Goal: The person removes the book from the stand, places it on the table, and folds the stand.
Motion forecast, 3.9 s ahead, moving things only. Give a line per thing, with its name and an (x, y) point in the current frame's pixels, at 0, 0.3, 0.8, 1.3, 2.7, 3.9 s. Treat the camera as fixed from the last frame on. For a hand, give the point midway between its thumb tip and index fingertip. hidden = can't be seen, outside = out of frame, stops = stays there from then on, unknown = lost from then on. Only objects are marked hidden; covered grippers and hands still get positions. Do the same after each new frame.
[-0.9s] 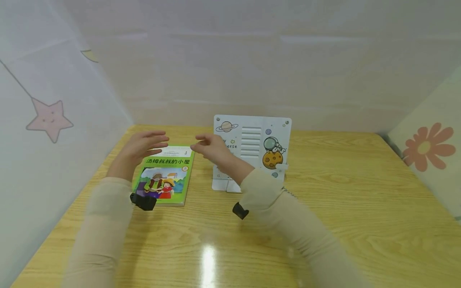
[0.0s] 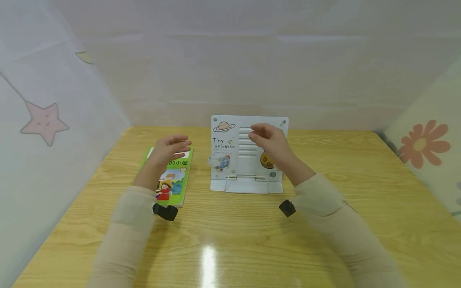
left hand: (192, 140) (197, 141) (207, 145) (217, 152) (223, 161) (222, 173)
right hand: (255, 132) (274, 136) (293, 145) (288, 155) (280, 158) (273, 150)

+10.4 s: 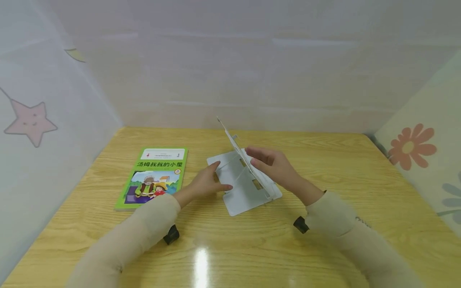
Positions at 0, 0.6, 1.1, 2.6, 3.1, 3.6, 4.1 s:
white folding book stand with space cartoons: (243, 170) (242, 170) (242, 170) (253, 166) stops
right hand: (253, 156) (255, 170) (254, 171) (284, 158) (285, 158) (283, 159) (281, 159)

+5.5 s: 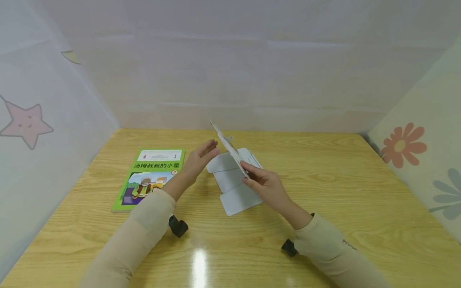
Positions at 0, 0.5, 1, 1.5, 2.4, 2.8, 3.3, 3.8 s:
white folding book stand with space cartoons: (236, 169) (235, 168) (233, 170) (231, 172) (228, 177) (228, 179) stops
left hand: (220, 145) (217, 143) (213, 149) (207, 157) (202, 169) (201, 174) (201, 177) (201, 179)
right hand: (247, 173) (239, 179) (232, 187) (225, 194) (219, 203) (216, 207) (216, 210) (217, 211)

